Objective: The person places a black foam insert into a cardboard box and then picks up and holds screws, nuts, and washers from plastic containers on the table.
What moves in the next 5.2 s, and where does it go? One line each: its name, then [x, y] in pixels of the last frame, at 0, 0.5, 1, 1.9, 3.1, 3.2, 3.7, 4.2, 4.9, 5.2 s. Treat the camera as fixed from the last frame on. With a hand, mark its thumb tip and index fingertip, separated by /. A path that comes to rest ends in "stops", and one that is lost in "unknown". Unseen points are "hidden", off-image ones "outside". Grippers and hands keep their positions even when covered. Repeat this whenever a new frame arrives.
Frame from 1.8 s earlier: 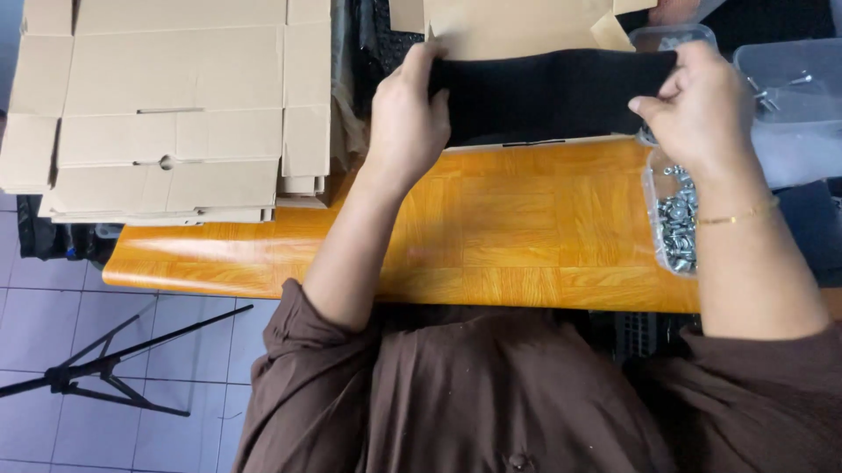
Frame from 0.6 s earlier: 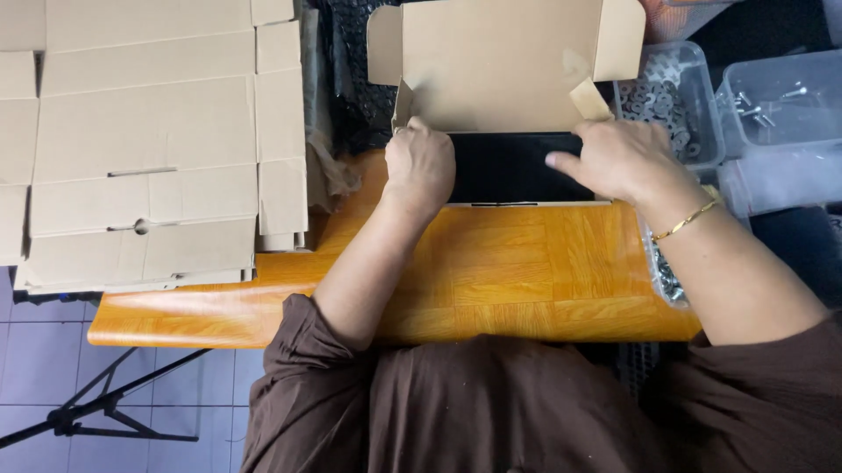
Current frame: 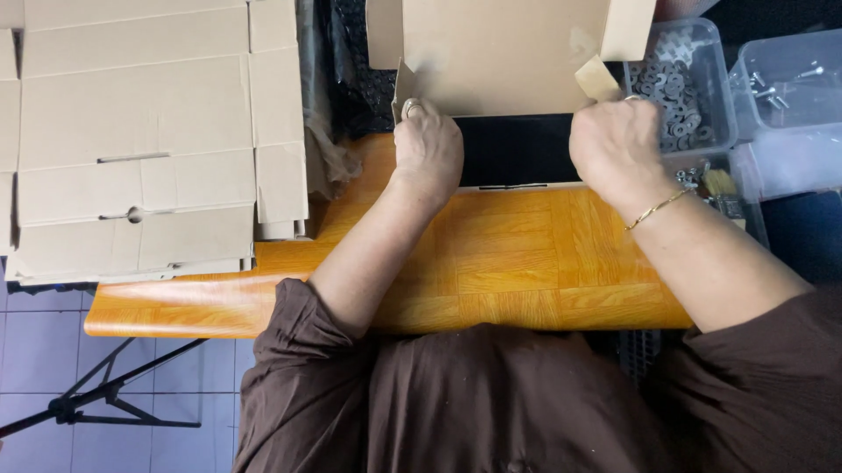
left hand: [438, 132]/[431, 134] [494, 158]/[486, 132] [538, 189]/[507, 143] [440, 165]/[474, 137] [454, 179]/[465, 133] [451, 175]/[463, 135] [456, 183]/[464, 137] [459, 181]/[449, 133] [459, 179]/[459, 126] [460, 179]/[466, 134]
right hand: [595, 129]/[596, 146] [574, 127]/[575, 142] [559, 135]/[567, 146] [560, 168]/[582, 154] [559, 178]/[575, 143] [561, 179]/[577, 138] [555, 180]/[570, 139] [524, 181]/[529, 123] [543, 151]/[539, 125] [549, 154]/[538, 126]

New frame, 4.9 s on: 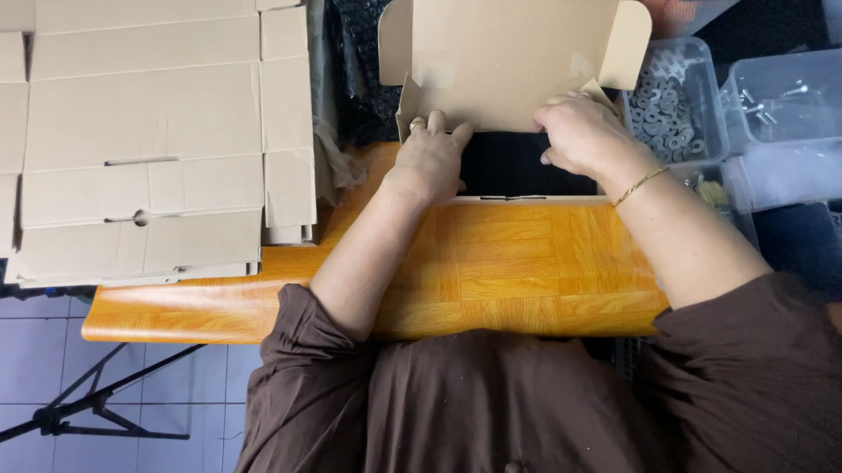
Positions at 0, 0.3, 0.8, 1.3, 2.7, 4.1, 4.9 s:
left hand: [462, 185]/[462, 134] [463, 186]/[469, 141] [468, 193]/[468, 152] [468, 192]/[468, 151] [470, 198]/[462, 154] [483, 243]/[491, 160] [477, 217]/[486, 160]
right hand: [543, 159]/[539, 133] [550, 162]/[539, 134] [544, 198]/[542, 136] [549, 196]/[540, 138] [522, 183]/[513, 142] [509, 182]/[503, 155] [553, 229]/[551, 196]

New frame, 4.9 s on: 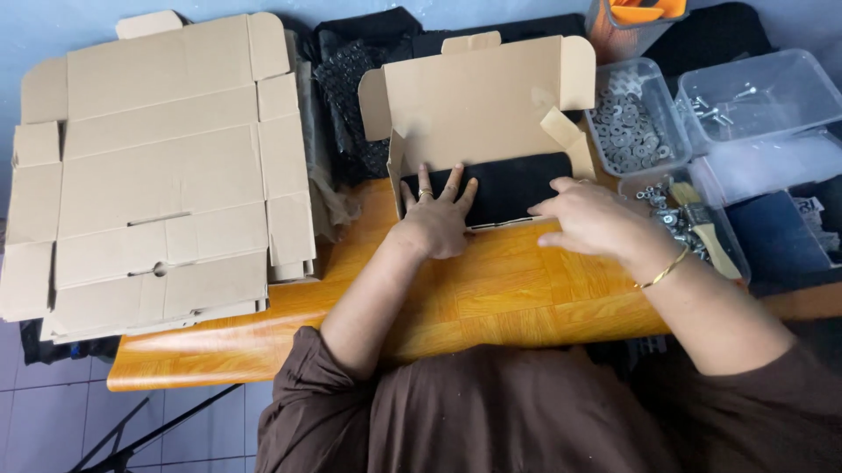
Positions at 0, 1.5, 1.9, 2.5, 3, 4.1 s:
black foam insert: [493, 191] [491, 196] [493, 198] [493, 198] [522, 195] [522, 195]
left hand: [466, 238]/[470, 185] [464, 255]/[432, 210] [469, 250]/[455, 214] [481, 253]/[474, 222] [532, 180]/[522, 158] [517, 166]/[516, 162]
right hand: [540, 243]/[536, 213] [539, 240]/[545, 208] [535, 239]/[544, 217] [551, 252]/[556, 219] [704, 201]/[695, 197] [752, 110]/[740, 98]

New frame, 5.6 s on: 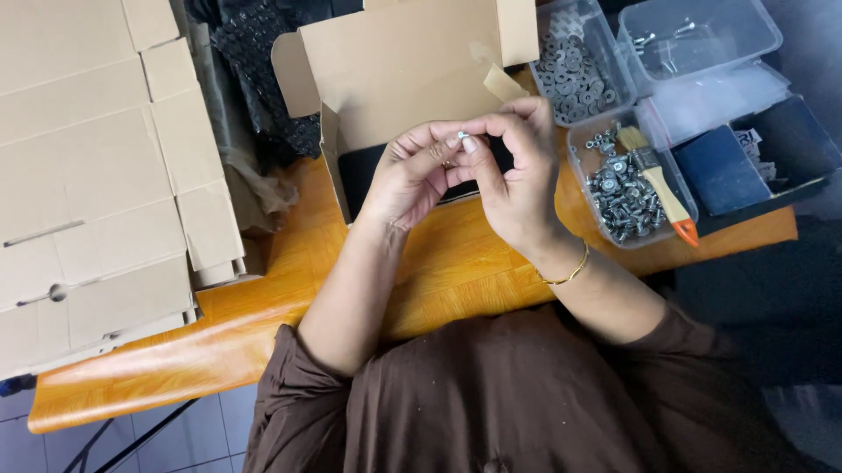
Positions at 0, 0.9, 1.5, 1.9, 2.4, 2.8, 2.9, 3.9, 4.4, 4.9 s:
silver screw: [462, 137] [458, 119] [464, 122] [465, 127] [462, 128] [462, 125] [464, 128] [467, 143] [483, 136] [474, 130]
gray washer: hidden hidden [590, 70] [480, 118] [456, 129] [451, 130] [454, 135] [464, 142] [481, 139] [473, 134]
left hand: [456, 138]/[473, 127] [450, 130]/[450, 122] [455, 136]/[456, 124] [454, 144]/[457, 128] [459, 132]/[461, 117] [455, 119]/[467, 108] [459, 122]/[467, 109] [464, 137]/[475, 126] [481, 145]/[482, 132] [472, 139]/[477, 126]
right hand: [474, 133]/[468, 125] [566, 84]/[572, 71] [590, 64]/[585, 64] [480, 111]/[484, 107] [461, 127]/[455, 118] [458, 143]/[447, 131] [461, 139]/[456, 134] [469, 140]/[468, 135] [533, 141]/[516, 129] [581, 155]/[577, 148]

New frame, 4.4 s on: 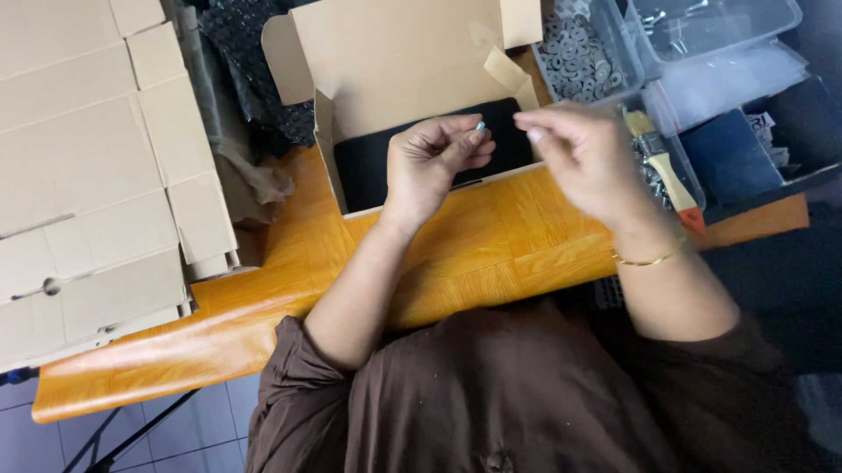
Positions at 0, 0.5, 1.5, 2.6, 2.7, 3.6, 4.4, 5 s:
silver screw: [480, 127] [471, 121] [483, 128] [482, 133] [483, 133] [481, 144] stops
small silver nut: hidden hidden [556, 117] [485, 133] [486, 133] [484, 140] stops
left hand: [477, 137]/[479, 123] [469, 130]/[474, 116] [481, 139]/[482, 122] [481, 138]/[490, 127] [484, 140]/[490, 129] [489, 150]/[495, 134] [490, 142]/[487, 123] [487, 147]/[491, 129]
right hand: [531, 132]/[514, 120] [583, 144]/[578, 137] [552, 118]/[560, 106] [489, 134]/[477, 126] [491, 128]/[473, 125] [486, 137]/[513, 136] [484, 134]/[481, 130] [481, 143]/[485, 137]

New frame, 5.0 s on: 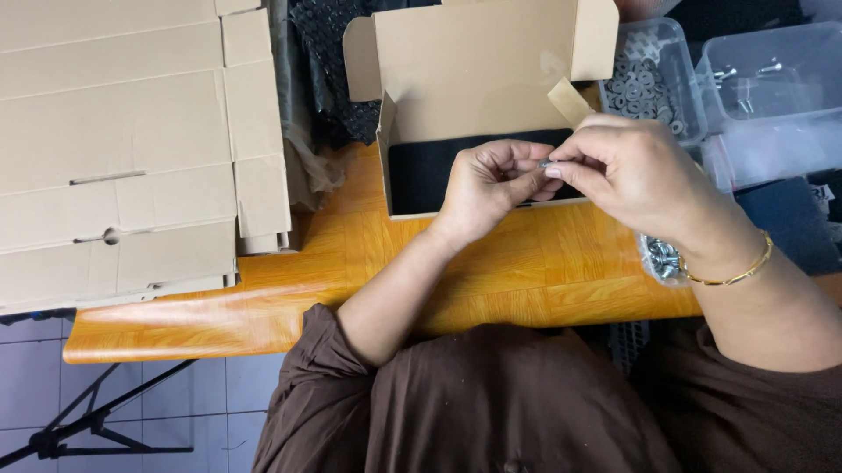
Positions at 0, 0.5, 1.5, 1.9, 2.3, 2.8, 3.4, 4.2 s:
left hand: [550, 173]/[557, 156] [541, 167]/[544, 146] [542, 161]/[549, 147] [540, 164]/[543, 145] [539, 165]/[542, 147] [538, 163]/[550, 140] stops
right hand: [548, 169]/[553, 164] [548, 170]/[552, 139] [553, 166]/[535, 138] [562, 162]/[566, 166] [554, 155]/[580, 163] [547, 152]/[562, 152] [546, 157]/[554, 152] [545, 156]/[550, 141]

